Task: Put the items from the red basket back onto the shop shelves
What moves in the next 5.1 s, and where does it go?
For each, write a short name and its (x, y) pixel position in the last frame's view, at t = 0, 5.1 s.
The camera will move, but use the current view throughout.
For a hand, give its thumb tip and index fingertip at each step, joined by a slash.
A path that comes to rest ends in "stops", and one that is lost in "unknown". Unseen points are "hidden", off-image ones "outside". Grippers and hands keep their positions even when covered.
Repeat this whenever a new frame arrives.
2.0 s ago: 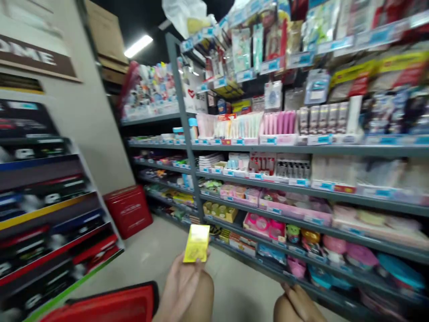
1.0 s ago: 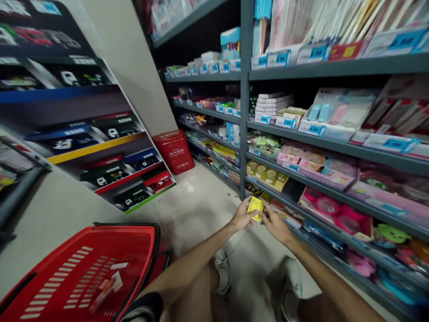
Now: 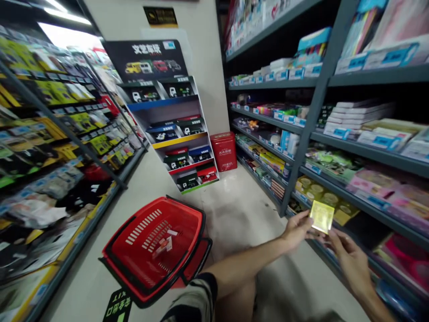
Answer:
small yellow packet: (322, 216) (317, 199)
left hand: (316, 221)/(318, 213) (340, 209)/(340, 208)

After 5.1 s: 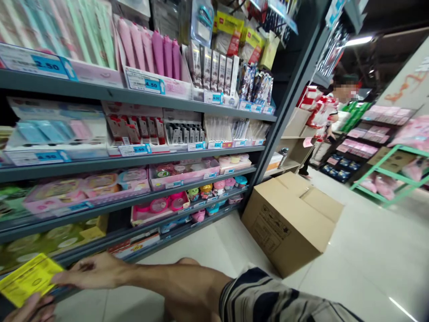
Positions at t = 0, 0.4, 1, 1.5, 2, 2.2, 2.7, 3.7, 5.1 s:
small yellow packet: (30, 279) (37, 273) (51, 280) (17, 303) (109, 311) (115, 312) (105, 306) (112, 316) (121, 309)
left hand: (76, 251)/(84, 244) (80, 255)/(78, 255) (50, 297)/(59, 301) (32, 302)/(47, 304) (113, 318)/outside (114, 317)/(108, 319) (102, 309)/(101, 306) (112, 321)/(108, 321) outside/(114, 313)

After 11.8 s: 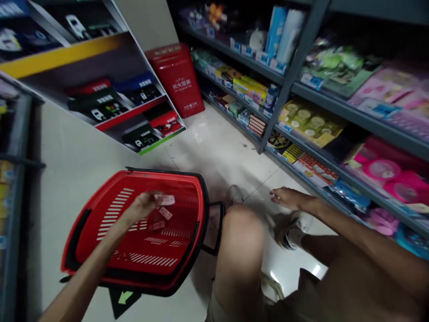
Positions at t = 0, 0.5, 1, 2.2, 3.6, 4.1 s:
small orange and white packet: (245, 188) (295, 165) (309, 158) (306, 173) (303, 175) (314, 188)
right hand: (271, 199)/(270, 196) (303, 172)/(299, 166) (311, 166)/(311, 167) (307, 171)/(312, 166) (304, 172)/(305, 170) (319, 192)/(314, 178)

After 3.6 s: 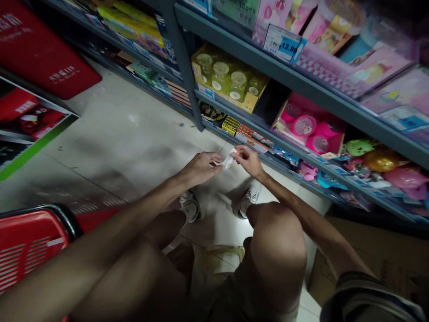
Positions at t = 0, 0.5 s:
small orange and white packet: (230, 159) (232, 177)
left hand: (225, 170)/(225, 164) (236, 183)/(240, 177)
right hand: (233, 153)/(237, 149) (237, 182)/(236, 163)

